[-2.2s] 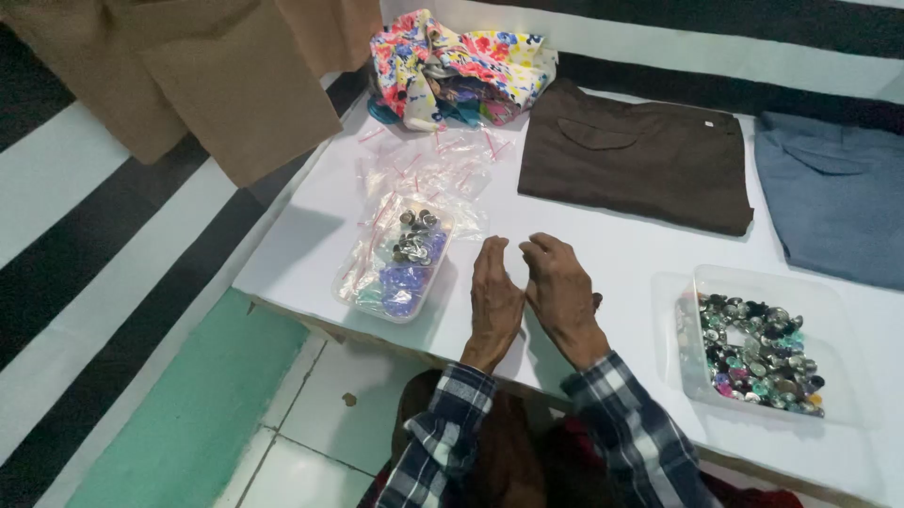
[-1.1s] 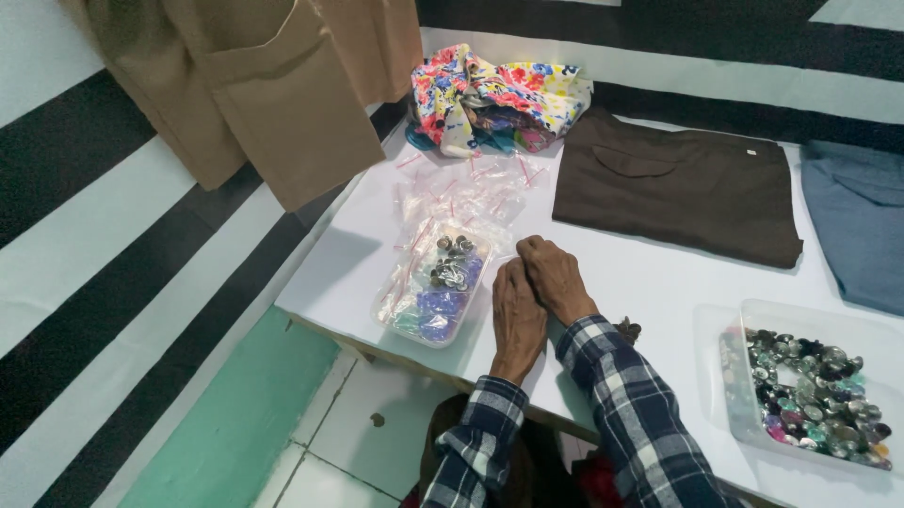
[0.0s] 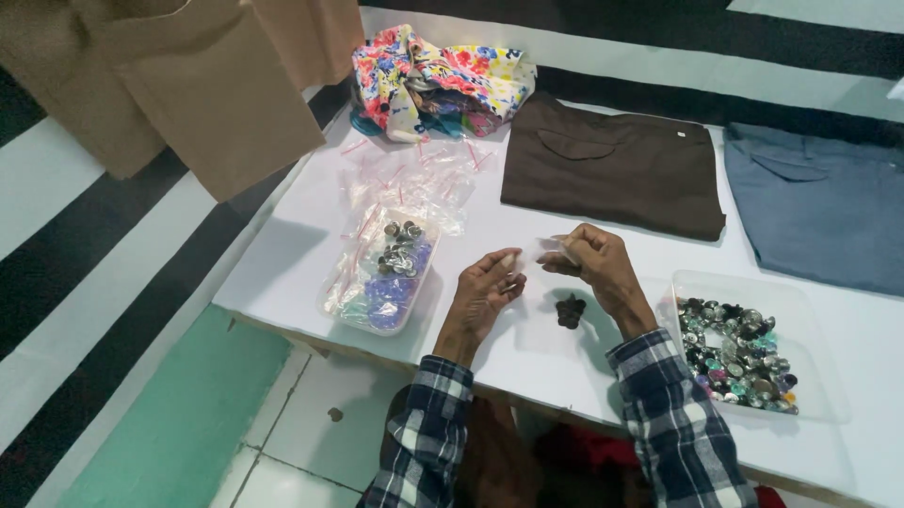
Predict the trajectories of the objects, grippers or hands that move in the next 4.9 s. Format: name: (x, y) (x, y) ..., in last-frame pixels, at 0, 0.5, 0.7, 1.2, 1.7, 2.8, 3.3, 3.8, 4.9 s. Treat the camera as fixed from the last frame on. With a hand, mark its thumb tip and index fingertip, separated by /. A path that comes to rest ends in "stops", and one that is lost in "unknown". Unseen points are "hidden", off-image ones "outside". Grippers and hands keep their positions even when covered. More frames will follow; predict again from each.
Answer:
small clear zip bag: (544, 254) (553, 269) (537, 291) (542, 269) (550, 267) (560, 257) (561, 263) (563, 254) (566, 293)
left hand: (511, 259)/(515, 251) (531, 274)/(529, 269) (526, 264)/(519, 265) (554, 262)/(548, 251) (542, 265)/(545, 257) (552, 266)/(560, 243) (554, 264)/(558, 253) (544, 271)/(547, 272) (560, 295)/(573, 290)
right hand: (564, 243)/(563, 253) (564, 234)/(564, 233) (568, 232)/(573, 221) (557, 269)/(548, 256) (559, 270)/(567, 252) (571, 269)/(563, 250) (562, 272)/(585, 255) (569, 285)/(561, 264) (589, 294)/(577, 286)

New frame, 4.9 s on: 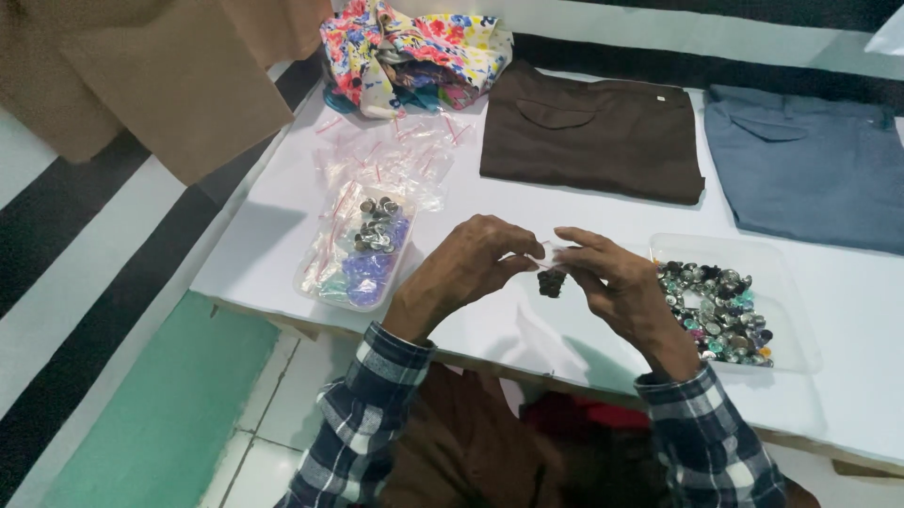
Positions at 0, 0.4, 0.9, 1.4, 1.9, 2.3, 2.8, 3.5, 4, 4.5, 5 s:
small clear zip bag: (541, 265) (498, 261) (502, 270) (508, 270) (511, 270) (515, 272) (505, 266) stops
left hand: (535, 267)/(547, 261) (495, 252)/(503, 246) (501, 262)/(503, 256) (511, 257)/(514, 252) (512, 259)/(513, 254) (518, 262)/(519, 253) (502, 256)/(502, 246) (506, 260)/(507, 255) (510, 264)/(509, 256) (505, 258)/(505, 251) (496, 260)/(500, 255)
right hand: (564, 265)/(551, 258) (561, 286)/(557, 268) (553, 294)/(551, 281) (559, 299)/(555, 291) (561, 293)/(563, 285) (539, 252)/(534, 244) (570, 260)/(564, 249) (554, 285)/(545, 268) (564, 266)/(564, 250) (564, 246)/(557, 231) (559, 278)/(542, 253)

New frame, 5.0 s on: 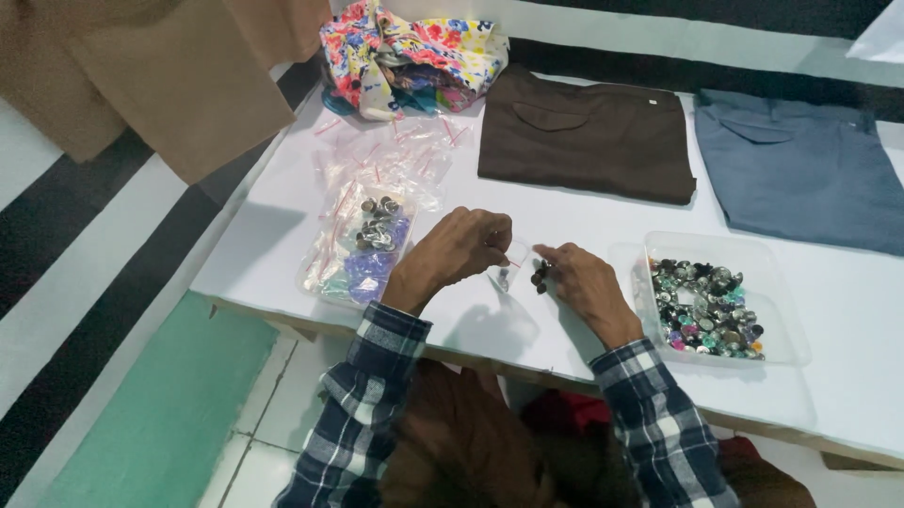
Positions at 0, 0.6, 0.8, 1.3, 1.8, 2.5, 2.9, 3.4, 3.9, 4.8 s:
small clear zip bag: (507, 268) (513, 271) (516, 273) (508, 270) (511, 272) (508, 271) (513, 276) (546, 274) (543, 288) (501, 253)
pile of dark metal buttons: (541, 277) (541, 277) (541, 277) (539, 285) (508, 282) (505, 282) (511, 285) (540, 279) (539, 298) (506, 267)
left hand: (498, 260)/(502, 254) (506, 261)/(507, 257) (508, 261)/(510, 257) (497, 261)/(500, 255) (506, 263)/(507, 257) (501, 263)/(502, 258) (504, 264)/(506, 262) (538, 269)/(533, 261) (555, 281)/(545, 268) (494, 237)/(493, 232)
right hand: (558, 277)/(541, 253) (552, 250)/(544, 234) (537, 256)/(527, 236) (550, 284)/(532, 278) (560, 253)/(556, 241) (533, 290)/(531, 276) (529, 249)/(535, 243) (551, 275)/(556, 238) (562, 284)/(564, 266) (513, 269)/(512, 244)

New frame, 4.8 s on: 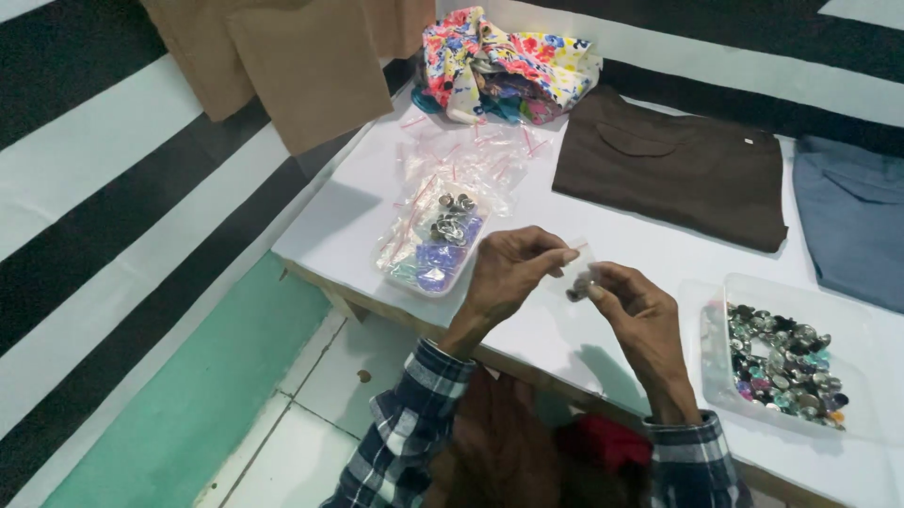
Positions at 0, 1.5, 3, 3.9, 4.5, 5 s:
small clear zip bag: (576, 272) (415, 268) stops
pile of dark metal buttons: (581, 286) (419, 272) stops
left hand: (576, 255)/(576, 250) (398, 242)/(394, 224) (737, 336)/(751, 330) (764, 339)/(782, 329) (744, 337)/(775, 335) (777, 364)/(783, 358)
right hand: (589, 290)/(591, 265) (424, 299)/(431, 269) (776, 352)/(774, 335) (818, 339)/(810, 319) (809, 378)/(788, 361) (825, 333)/(825, 316)

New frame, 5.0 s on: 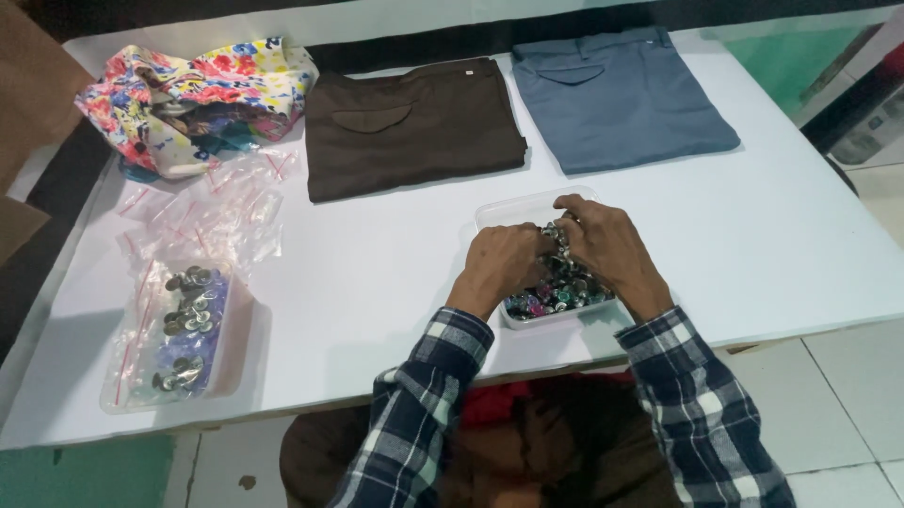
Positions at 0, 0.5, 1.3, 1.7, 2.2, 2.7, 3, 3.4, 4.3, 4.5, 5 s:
few dark round buttons: hidden hidden hidden hidden hidden hidden (548, 223) (432, 234) (396, 267) stops
left hand: (538, 266)/(543, 257) (529, 240)/(541, 234) (532, 243)/(543, 229) (537, 257)/(535, 257) (536, 250)/(540, 235) (538, 236)/(545, 229) (541, 227)/(547, 221) (425, 242)/(426, 233) (387, 273)/(388, 262) (393, 274)/(389, 258) (403, 264)/(394, 250)
right hand: (561, 220)/(556, 205) (555, 260)/(549, 251) (562, 224)/(549, 215) (562, 223)/(552, 219) (557, 231)/(548, 218) (558, 233)/(549, 222) (560, 228)/(547, 214) (438, 236)/(432, 232) (412, 268)/(408, 258) (413, 271)/(410, 254) (502, 281)/(489, 269)

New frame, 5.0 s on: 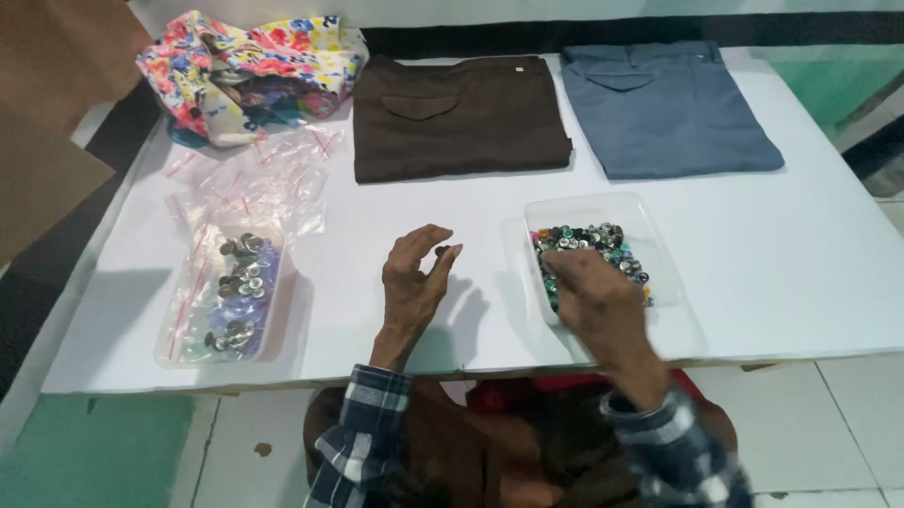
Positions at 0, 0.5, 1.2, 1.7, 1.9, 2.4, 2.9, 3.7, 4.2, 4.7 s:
few dark round buttons: hidden hidden hidden (621, 254) (622, 253) (608, 233) (445, 261) stops
left hand: (459, 248)/(451, 233) (572, 263)/(582, 265) (578, 255)/(589, 253) (619, 264)/(627, 246) (621, 252)/(625, 240) (607, 242)/(608, 224) (443, 272)/(443, 256) (432, 271)/(427, 250) (441, 273)/(426, 247) (437, 275)/(420, 246)
right hand: (557, 273)/(545, 260) (624, 277)/(613, 273) (637, 273)/(629, 269) (630, 259)/(620, 249) (630, 259)/(623, 248) (617, 245)/(614, 232) (450, 272)/(448, 264) (452, 269)/(455, 251) stops

